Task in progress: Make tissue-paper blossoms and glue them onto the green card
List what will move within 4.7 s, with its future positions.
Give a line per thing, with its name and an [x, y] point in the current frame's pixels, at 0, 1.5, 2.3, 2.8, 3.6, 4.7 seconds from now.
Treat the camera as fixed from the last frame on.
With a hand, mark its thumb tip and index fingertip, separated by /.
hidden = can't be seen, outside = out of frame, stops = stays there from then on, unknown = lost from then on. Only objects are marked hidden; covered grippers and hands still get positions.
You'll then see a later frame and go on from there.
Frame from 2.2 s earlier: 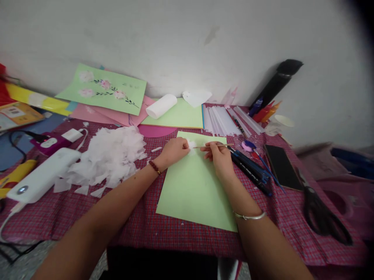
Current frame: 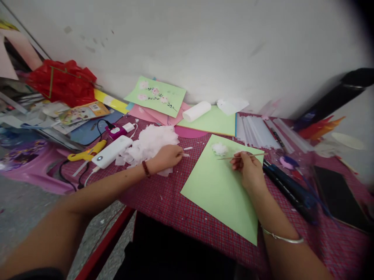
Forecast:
small bunch of white tissue pieces: hidden [220, 156] [215, 146] [196, 135] [209, 151] [216, 147]
left hand: [181, 155]/[179, 160] [217, 157]/[214, 160] [213, 149]/[211, 148] [200, 135]/[201, 133] [210, 146]/[208, 148] [212, 149]/[210, 150]
right hand: [242, 150]/[237, 155] [228, 154]/[228, 161] [239, 153]/[235, 156] [243, 150]/[239, 155] [239, 149]/[234, 152] [239, 148]/[235, 152]

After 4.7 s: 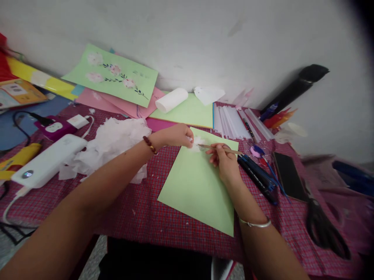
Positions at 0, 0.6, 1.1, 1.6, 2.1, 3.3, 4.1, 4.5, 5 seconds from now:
thin wooden stick: [221, 149] [223, 151] [214, 152] [203, 153] [222, 151] [223, 153] [223, 151] [226, 151] [218, 153]
small bunch of white tissue pieces: [195, 144] [198, 142] [195, 141] hidden hidden [186, 140] [190, 143] [201, 144] hidden
left hand: [190, 147]/[188, 147] [193, 142]/[193, 144] [193, 142]/[193, 143] [187, 145]/[190, 142] [191, 138]/[187, 140] [187, 141]/[187, 141] [186, 142]/[186, 143] [198, 145]/[197, 146] [197, 143]/[197, 143]
right hand: [217, 144]/[213, 147] [221, 145]/[216, 149] [209, 150]/[205, 152] [201, 159]/[195, 160] [220, 147]/[213, 150] [220, 148]/[216, 154] [221, 146]/[216, 150] [225, 146]/[218, 149] [215, 148]/[211, 153]

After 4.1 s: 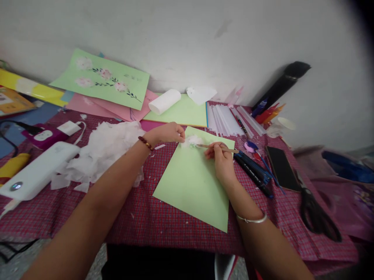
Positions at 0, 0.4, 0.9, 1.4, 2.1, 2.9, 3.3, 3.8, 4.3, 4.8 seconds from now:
thin wooden stick: [218, 149] [221, 148] [213, 150] [203, 153] [218, 149] [216, 147] [214, 153] [217, 149] [211, 149] [212, 150]
small bunch of white tissue pieces: [186, 142] [196, 143] hidden hidden [180, 142] [184, 140] [198, 149] [183, 136] [185, 142] [195, 145]
left hand: [181, 142]/[182, 143] [193, 144]/[193, 145] [192, 143]/[193, 142] [187, 143]/[188, 142] [181, 143]/[186, 140] [184, 143]/[195, 137] [197, 152]/[205, 145] [183, 136]/[184, 135] [185, 144]/[185, 141] [193, 144]/[195, 144]
right hand: [216, 143]/[211, 147] [219, 143]/[213, 147] [210, 146]/[206, 151] [200, 158]/[194, 159] [216, 145]/[209, 147] [212, 145]/[209, 145] [205, 150]/[207, 151] [213, 146]/[208, 146] [208, 146]/[203, 149] [209, 146]/[204, 148]

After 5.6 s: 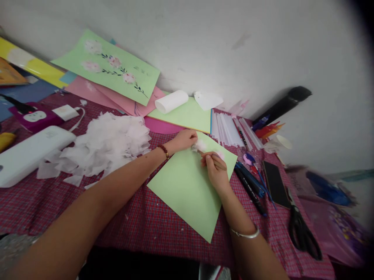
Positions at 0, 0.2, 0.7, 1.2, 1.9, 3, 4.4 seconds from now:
light green card sheet: [193, 184] [193, 184] [193, 184] [201, 187] [194, 214] [199, 213] [191, 214]
thin wooden stick: [211, 159] [208, 161] [214, 159] [226, 155] [218, 175] [226, 163] [219, 170]
left hand: [194, 140]/[195, 143] [190, 139]/[193, 139] [190, 140]/[192, 141] [176, 196]/[183, 192] outside/[187, 253] [181, 249]/[183, 231] [174, 156]/[169, 156]
right hand: [207, 155]/[202, 158] [204, 158]/[199, 159] [212, 155]/[206, 157] [231, 150]/[223, 153] [213, 174]/[209, 172] [221, 159]/[219, 161] [216, 166]/[211, 167]

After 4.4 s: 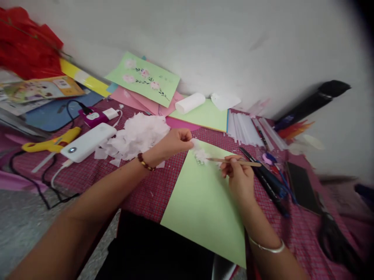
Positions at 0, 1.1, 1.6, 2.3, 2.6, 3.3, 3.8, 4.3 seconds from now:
thin wooden stick: [234, 162] [235, 162] [224, 165] [209, 168] [209, 167] [222, 165] [224, 160] [226, 160]
white tissue paper piece: [196, 145] [204, 155] [203, 157] hidden hidden hidden hidden hidden
white tissue paper piece: hidden hidden hidden hidden hidden [163, 159] [204, 156] [204, 155]
left hand: [192, 146]/[188, 145] [197, 156]/[200, 155] [198, 156]/[199, 156] [195, 179]/[197, 180] [195, 180]/[196, 181] [159, 163]/[157, 166] [205, 153]/[205, 153] [199, 158]/[199, 160]
right hand: [231, 158]/[226, 159] [231, 158]/[225, 160] [220, 163]/[215, 164] [208, 173]/[199, 170] [210, 172]/[203, 168] [217, 163]/[211, 163] [219, 158]/[214, 157] [224, 160]/[216, 159]

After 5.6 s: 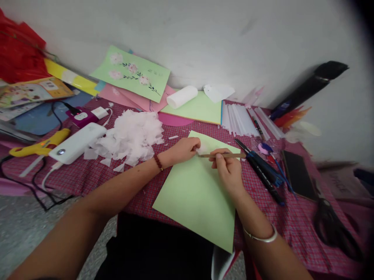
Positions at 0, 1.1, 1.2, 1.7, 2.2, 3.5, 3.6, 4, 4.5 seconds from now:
thin wooden stick: [222, 156] [208, 160] [220, 157] [222, 153] [220, 152] [221, 152] [219, 153] [215, 155] [227, 153]
left hand: [193, 150]/[198, 150] [186, 145]/[186, 150] [186, 145]/[186, 150] [186, 143]/[189, 146] [191, 151]/[197, 152] [196, 145]/[203, 146] stops
right hand: [218, 154]/[211, 159] [207, 161]/[202, 159] [216, 157]/[210, 156] [217, 151]/[215, 153] [214, 151]/[212, 153] [217, 150]/[212, 152] [214, 150]/[210, 152] [213, 155]/[208, 155] [223, 149]/[219, 151]

